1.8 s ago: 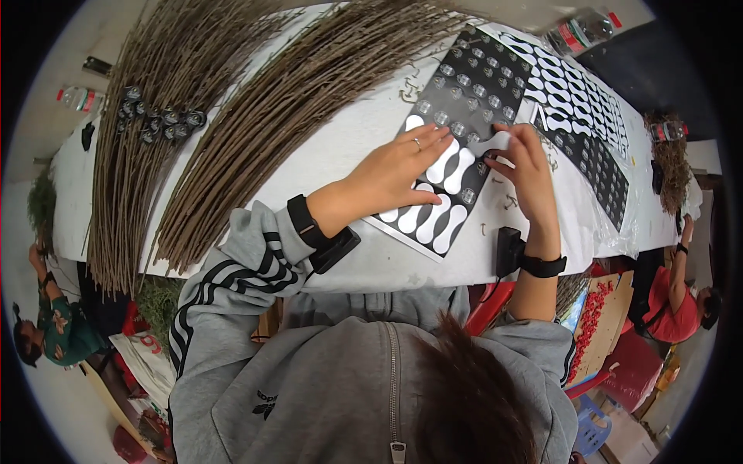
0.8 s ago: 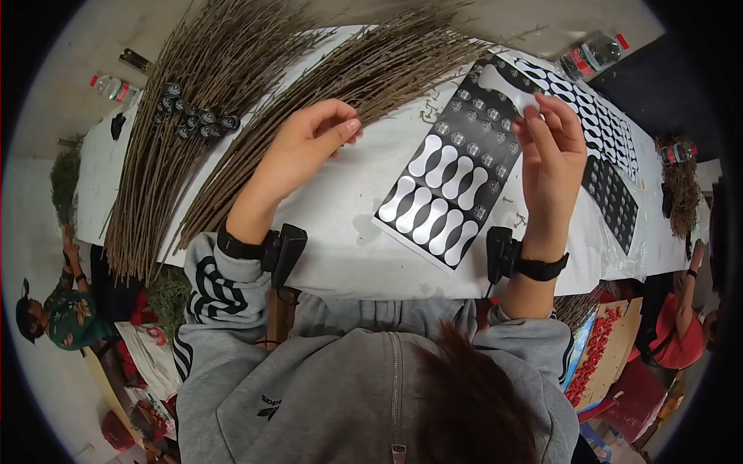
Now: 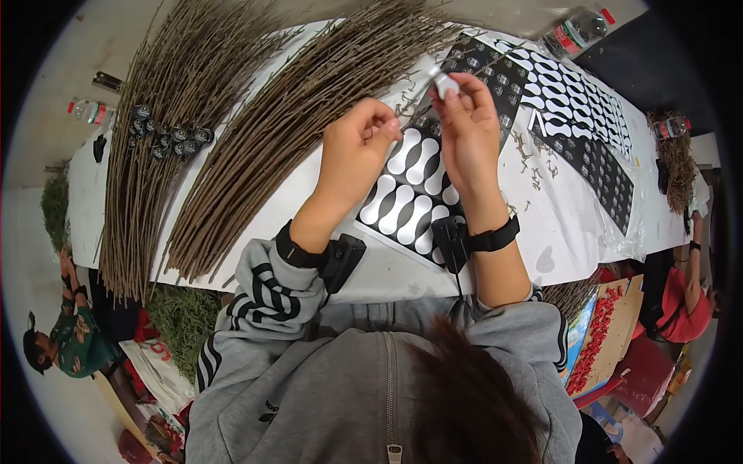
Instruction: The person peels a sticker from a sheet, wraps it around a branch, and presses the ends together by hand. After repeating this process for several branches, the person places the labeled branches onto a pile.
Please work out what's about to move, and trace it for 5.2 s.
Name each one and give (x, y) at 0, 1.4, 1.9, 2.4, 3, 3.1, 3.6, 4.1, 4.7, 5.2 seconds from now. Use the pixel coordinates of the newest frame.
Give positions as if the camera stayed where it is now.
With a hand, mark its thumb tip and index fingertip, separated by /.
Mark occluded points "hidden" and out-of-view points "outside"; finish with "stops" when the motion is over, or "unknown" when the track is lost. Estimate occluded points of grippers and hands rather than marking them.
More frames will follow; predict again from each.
black and white sticker label: (439, 77) (378, 108) (400, 119) (409, 126) stops
thin brown branch: (402, 125) (372, 132) (395, 146) (399, 151) (395, 155) stops
left hand: (397, 125)/(396, 110) (365, 99)/(368, 101) (390, 117)/(393, 111) (395, 120)/(403, 122) (389, 122)/(396, 121) (389, 123)/(396, 123) (390, 123)/(402, 124) stops
right hand: (450, 92)/(453, 76) (404, 130)/(405, 117) (435, 133)/(411, 132) (438, 143)/(414, 134) (424, 131)/(423, 126) (421, 128)/(421, 122) (416, 123)/(417, 116) stops

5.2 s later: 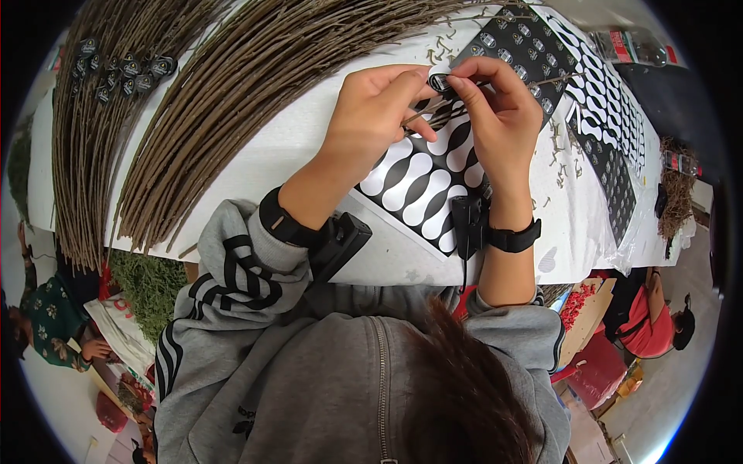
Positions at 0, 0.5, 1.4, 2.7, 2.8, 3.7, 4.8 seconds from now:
black and white sticker label: (440, 82) (439, 82) (440, 80) (445, 84) (449, 85) (453, 79) (385, 40)
thin brown branch: (416, 116) (416, 117) (416, 116) (425, 109) (428, 107) (420, 69) (308, 51)
right hand: (455, 80)/(457, 71) (454, 79)/(456, 70) (453, 78)/(456, 68) (457, 75)/(457, 67) (467, 72)/(463, 66) (449, 82)/(435, 103) (453, 76)/(424, 69)

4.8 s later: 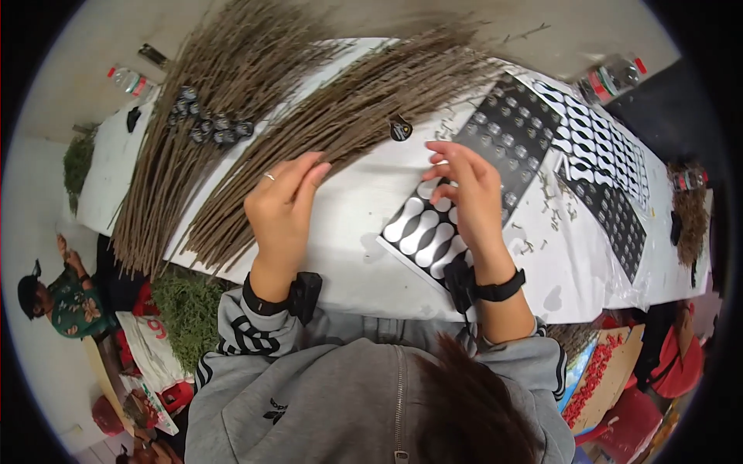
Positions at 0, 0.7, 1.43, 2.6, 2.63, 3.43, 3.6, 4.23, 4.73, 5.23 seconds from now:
black and white sticker label: (401, 129) (180, 118) hidden hidden hidden hidden hidden hidden hidden hidden
thin brown branch: (354, 136) (160, 110) hidden hidden hidden hidden hidden hidden hidden hidden
black and white sticker label: hidden hidden hidden (475, 234) (477, 235) (474, 233) (475, 234) (537, 197) (514, 138) (471, 118)
left hand: (321, 169)/(314, 155) (156, 130)/(154, 123) (451, 191)/(464, 170) (474, 248)/(494, 229) (473, 249)/(493, 229) (470, 251)/(493, 229) (470, 251)/(492, 230) (472, 247)/(507, 181) (330, 99)/(327, 91) (293, 82)/(295, 65)
right hand: (447, 150)/(430, 147) (463, 146)/(455, 132) (496, 197)/(498, 175) (491, 251)/(492, 239) (492, 251)/(493, 240) (491, 249)/(491, 240) (491, 247)/(492, 240) (561, 190)/(560, 183) (534, 130)/(521, 120) (489, 122)/(482, 109)

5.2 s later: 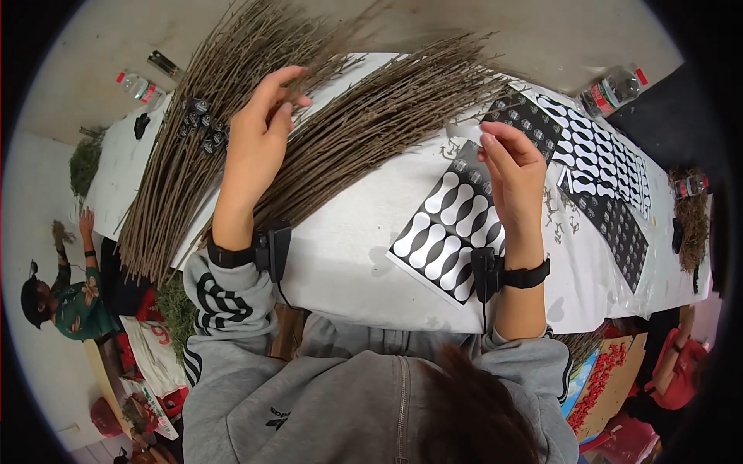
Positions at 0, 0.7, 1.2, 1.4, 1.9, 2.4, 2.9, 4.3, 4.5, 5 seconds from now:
black and white sticker label: (471, 132) (554, 109) (494, 116) (480, 121) (445, 136) (431, 135) (424, 132) (452, 161) (449, 156) (449, 154)
thin brown branch: (300, 88) (444, 145) (449, 150) (447, 152) (428, 155) (427, 153) (424, 157) (440, 172) stops
left hand: (298, 99)/(300, 82) (439, 158)/(438, 150) (442, 150)/(442, 122) (436, 148)/(436, 127) (415, 127)/(430, 127) (414, 126)/(414, 112) (411, 130)/(407, 124) (439, 148)/(442, 149) stops
right hand: (489, 137)/(483, 124) (554, 133)/(547, 113) (506, 128)/(506, 114) (488, 133)/(488, 120) (458, 144)/(466, 131) (451, 147)/(453, 140) (451, 154)/(449, 144) (476, 178)/(470, 176) (474, 174)/(465, 169) (462, 155)/(460, 147)

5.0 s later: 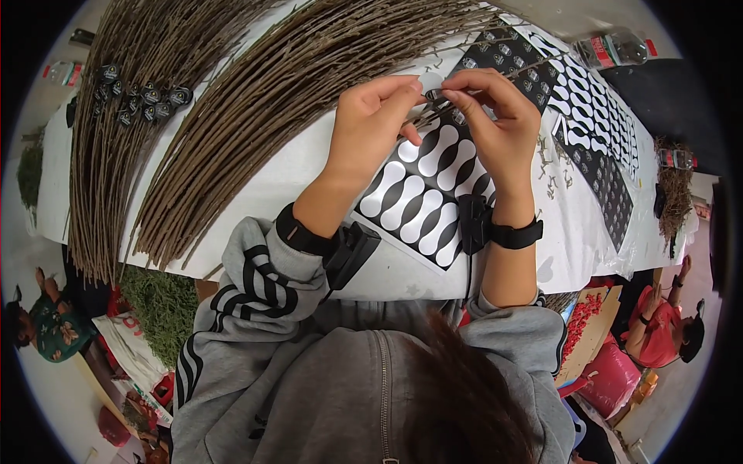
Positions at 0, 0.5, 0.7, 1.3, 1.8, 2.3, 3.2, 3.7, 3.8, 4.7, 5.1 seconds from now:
thin brown branch: (420, 119) (417, 123) (417, 124) (415, 125) (417, 125) (418, 124) (419, 124) (419, 123) (419, 123) (437, 130) (438, 128)
left hand: (416, 83)/(420, 85) (408, 81)/(423, 92) (410, 81)/(423, 94) (414, 80)/(427, 93) (412, 86)/(427, 96) (416, 84)/(431, 96) (417, 87)/(432, 93) (418, 87)/(432, 95) (417, 88)/(432, 96) (441, 126)/(435, 100) (443, 124)/(436, 100)

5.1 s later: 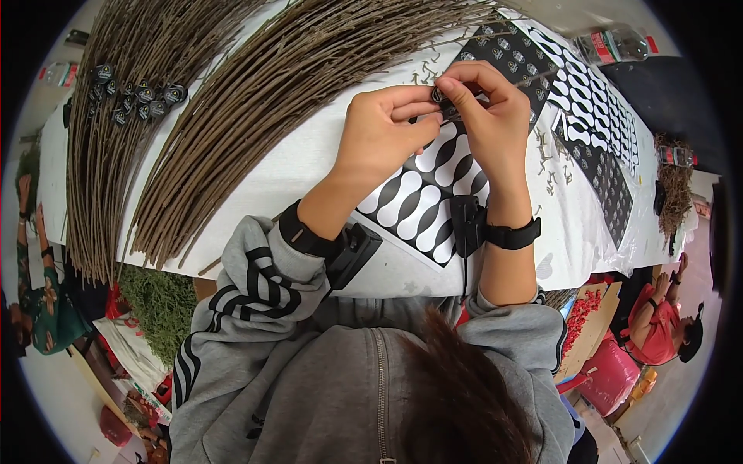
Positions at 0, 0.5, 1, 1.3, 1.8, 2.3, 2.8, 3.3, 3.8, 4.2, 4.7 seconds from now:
black and white sticker label: (440, 95) (435, 96) (431, 95) (434, 97) (438, 92) (438, 89) (428, 94) (435, 97) hidden (106, 69) (80, 85)
thin brown branch: (435, 123) (429, 119) (427, 120) (429, 121) (436, 119) (406, 84) (413, 80) (419, 81) hidden (93, 68) hidden
left hand: (440, 118)/(433, 94) (440, 106)/(435, 102) (436, 107)/(432, 99) (434, 107)/(429, 100) (433, 105)/(437, 98) (410, 89)/(400, 61) (402, 88)/(396, 84) (406, 91)/(414, 77) unknown
right hand: (444, 81)/(445, 83) (441, 84)/(442, 84) (438, 85)/(438, 86) (440, 85)/(439, 84) (474, 63)/(457, 58) (511, 59)/(498, 41) (430, 81)/(419, 82) (445, 79)/(431, 77) (456, 79)/(445, 62) (490, 79)/(483, 60) (500, 158)/(505, 131)

